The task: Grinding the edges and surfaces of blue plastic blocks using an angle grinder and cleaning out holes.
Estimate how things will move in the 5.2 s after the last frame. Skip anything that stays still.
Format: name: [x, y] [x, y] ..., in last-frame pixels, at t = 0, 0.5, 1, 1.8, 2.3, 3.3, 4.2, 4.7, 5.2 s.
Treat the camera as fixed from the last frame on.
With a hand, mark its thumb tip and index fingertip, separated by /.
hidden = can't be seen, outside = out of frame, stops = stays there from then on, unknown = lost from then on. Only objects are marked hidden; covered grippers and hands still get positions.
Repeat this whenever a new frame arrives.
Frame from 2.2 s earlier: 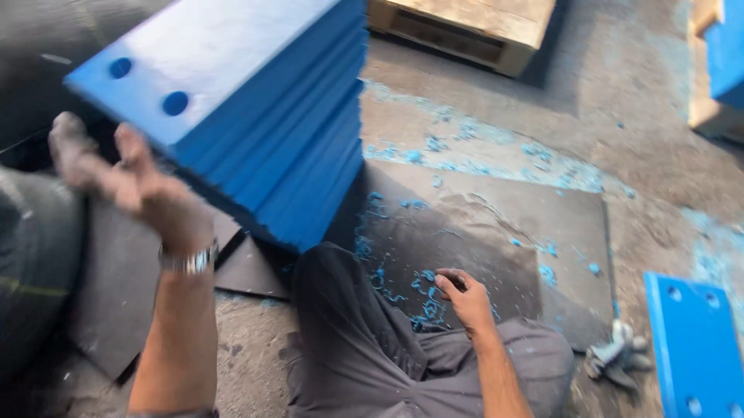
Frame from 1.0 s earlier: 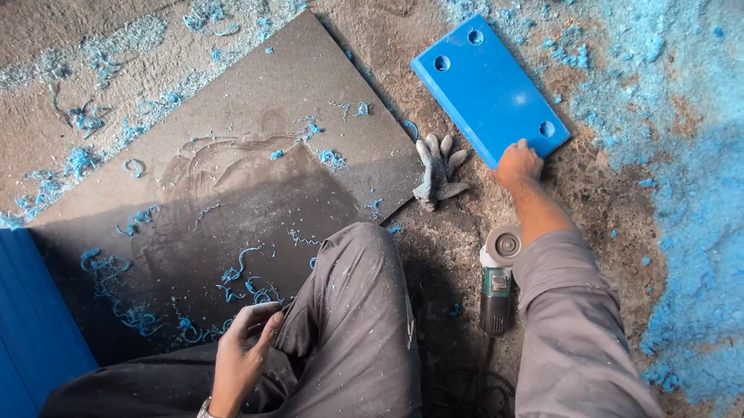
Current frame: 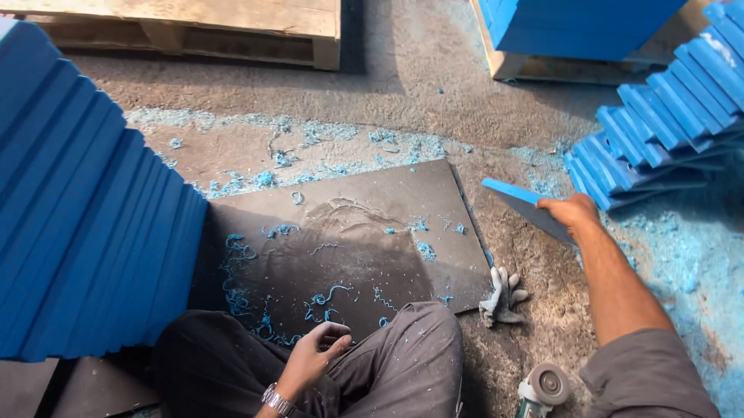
blue plastic block with four holes: [535, 211] [370, 239] [359, 264] [389, 269] [385, 257] [339, 273] [337, 273] stops
angle grinder: [539, 397] [539, 397] [539, 397] [528, 375] [541, 340] [469, 286] [399, 294] [457, 287] [401, 293]
left hand: [348, 341]/[345, 333] [356, 261]/[338, 218] [341, 272]/[338, 255] [339, 269]/[333, 251] [315, 279]/[295, 261] [308, 293]/[288, 279] stops
right hand: [539, 205]/[562, 215] [434, 229]/[434, 213] [476, 358]/[489, 353] [502, 388]/[539, 399] [526, 350]/[521, 353] [457, 303]/[469, 289] [394, 324]/[411, 288] [444, 308]/[465, 280] [394, 321]/[416, 283]

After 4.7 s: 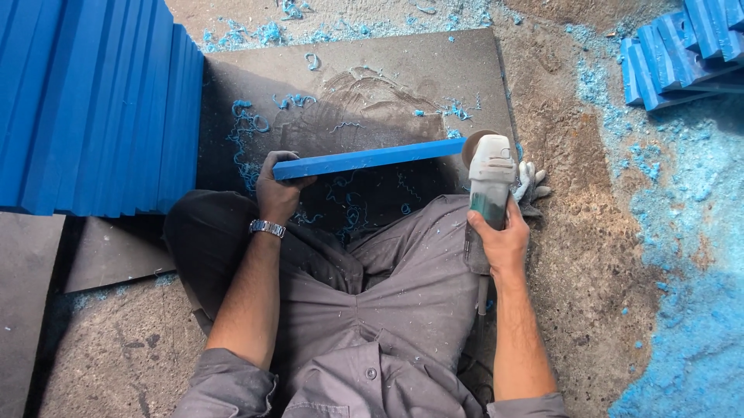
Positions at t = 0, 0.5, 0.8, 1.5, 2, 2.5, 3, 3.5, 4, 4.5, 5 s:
blue plastic block with four holes: [372, 158] [371, 155] [372, 153] [369, 153] [372, 153] [376, 153] [379, 154] [373, 157] [390, 132] [380, 139] [388, 153]
angle grinder: [488, 195] [429, 192] [421, 193] [398, 196] [351, 201] [338, 206] [312, 215] [481, 193] [550, 239] [512, 249] [497, 219]
left hand: [318, 177]/[297, 158] [316, 175]/[296, 157] [315, 173]/[294, 156] [314, 173]/[288, 149] [310, 171]/[286, 148] [309, 170]/[288, 148] [317, 173]/[290, 154] [319, 174]/[295, 156] [348, 143]/[323, 123] [412, 144]/[419, 116] [366, 177]/[345, 141]
right hand: [467, 214]/[493, 189] [413, 219]/[443, 184] [408, 221]/[438, 185] [384, 225]/[411, 187] [337, 233]/[363, 187] [330, 245]/[351, 194] [305, 251]/[321, 194] [462, 211]/[474, 189] [543, 259]/[536, 240] [485, 275]/[502, 247] [465, 252]/[498, 214]

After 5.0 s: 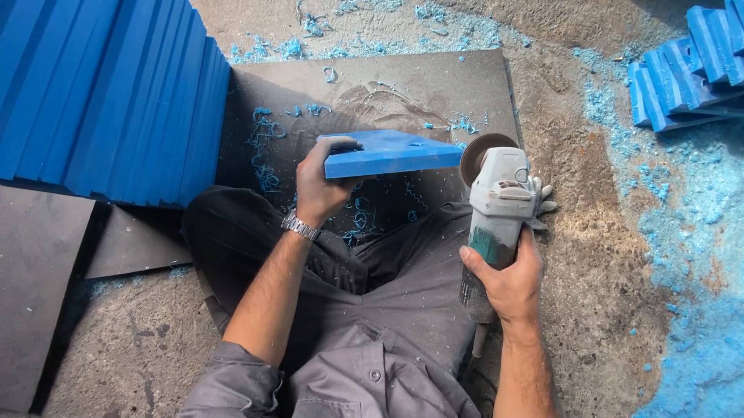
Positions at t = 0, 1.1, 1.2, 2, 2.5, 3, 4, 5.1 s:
blue plastic block with four holes: [392, 153] [387, 152] [385, 150] [399, 151] [381, 156] [388, 156] [397, 127] [386, 163]
angle grinder: [494, 221] [491, 220] [477, 215] [375, 224] [468, 246] [380, 262] [556, 270] [508, 204]
left hand: [370, 175]/[352, 140] [364, 171]/[354, 148] [364, 171]/[355, 149] [358, 169]/[345, 146] [357, 176]/[350, 151] [369, 183]/[354, 159] [390, 139]/[391, 116] [333, 168]/[330, 158]
right hand: [463, 250]/[495, 216] [456, 243]/[491, 212] [446, 245]/[481, 214] [359, 264]/[390, 211] [446, 271]/[469, 245] [365, 305]/[386, 254] [543, 282]/[545, 266] [485, 217]/[508, 200]

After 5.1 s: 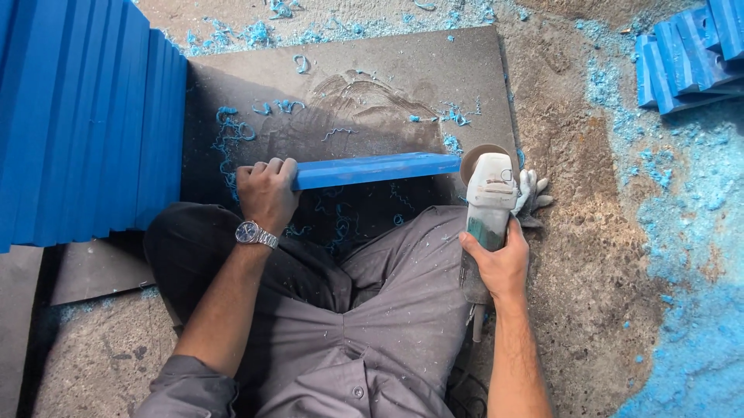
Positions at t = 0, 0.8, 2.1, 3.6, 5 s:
blue plastic block with four holes: [355, 172] [352, 169] [355, 161] [369, 165] [307, 157]
angle grinder: [487, 217] [441, 211] [435, 219] [342, 234] [489, 285]
left hand: [297, 180]/[291, 171] [296, 176]/[293, 168] [292, 183]/[276, 168] [295, 183]/[284, 163] [358, 157]/[354, 127]
right hand: [462, 233]/[488, 212] [419, 233]/[445, 206] [413, 238]/[433, 215] [322, 259]/[347, 228] [477, 299]/[480, 269]

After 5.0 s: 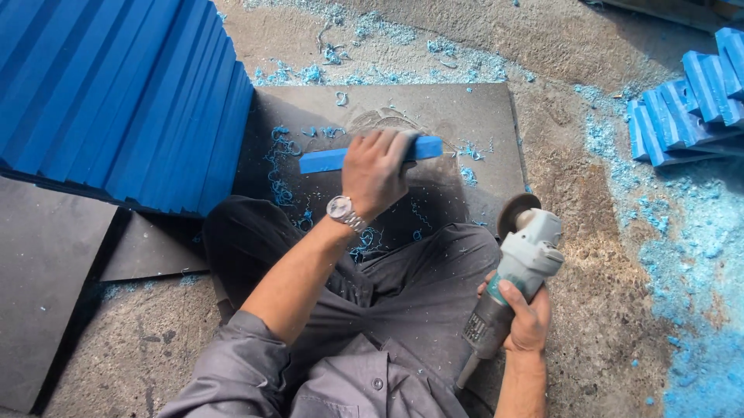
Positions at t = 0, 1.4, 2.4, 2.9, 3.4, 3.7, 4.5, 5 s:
blue plastic block with four holes: [370, 154] [419, 180] [412, 178] [406, 175] [402, 177] [413, 175] [411, 184] [357, 168]
angle grinder: [515, 276] [512, 251] [464, 247] [445, 245] [449, 242] [382, 250] [578, 302] [553, 317]
left hand: [410, 159]/[413, 131] [394, 196]/[389, 174] [396, 201]/[390, 178] [394, 194]/[387, 173] [391, 193]/[386, 177] [393, 195]/[388, 178] [366, 210]/[341, 194] [242, 188]/[270, 162]
right hand: [506, 286]/[505, 265] [487, 258]/[502, 243] [439, 266]/[466, 241] [427, 268]/[455, 243] [430, 266]/[464, 235] [377, 287]/[406, 250] [570, 321]/[568, 296] [510, 334]/[556, 325]

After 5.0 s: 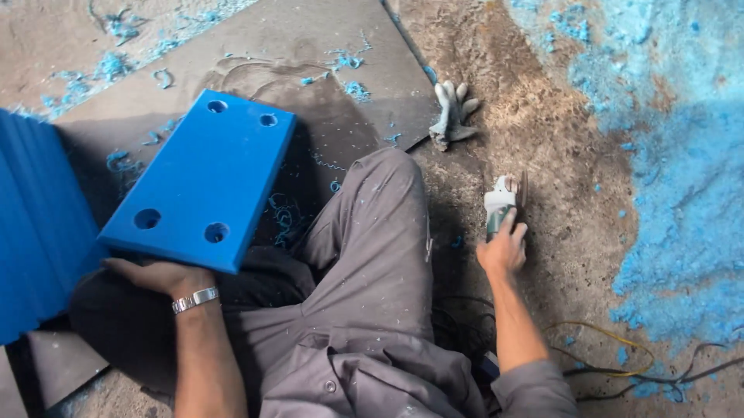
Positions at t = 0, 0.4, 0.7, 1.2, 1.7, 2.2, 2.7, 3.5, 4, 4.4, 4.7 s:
blue plastic block with four holes: [203, 180] [229, 165] [243, 144] [259, 139] [267, 143] [258, 149] [247, 154] stops
angle grinder: [501, 211] [515, 198] [508, 201] [509, 206] [497, 239] stops
small deburring hand tool: hidden hidden hidden hidden hidden [353, 165] [228, 191] [242, 203] [239, 175] [211, 154] [226, 153]
left hand: [109, 261]/[129, 214] [171, 223]/[176, 213] [227, 210]/[200, 208] [217, 192]/[182, 191] [224, 199]/[174, 178] [261, 212]/[206, 204] [264, 211]/[203, 201] [266, 214]/[210, 197] [264, 208]/[205, 198] [269, 212]/[207, 193] [271, 213]/[209, 193]
right hand: [478, 239]/[518, 209] [502, 228]/[518, 197] [481, 238]/[505, 209] [481, 235]/[514, 231] [440, 249]/[446, 245] [350, 174]/[350, 151] [234, 194]/[232, 188] [252, 215]/[251, 208] [236, 183]/[246, 166] [212, 159]/[214, 147] [226, 158]/[239, 148]

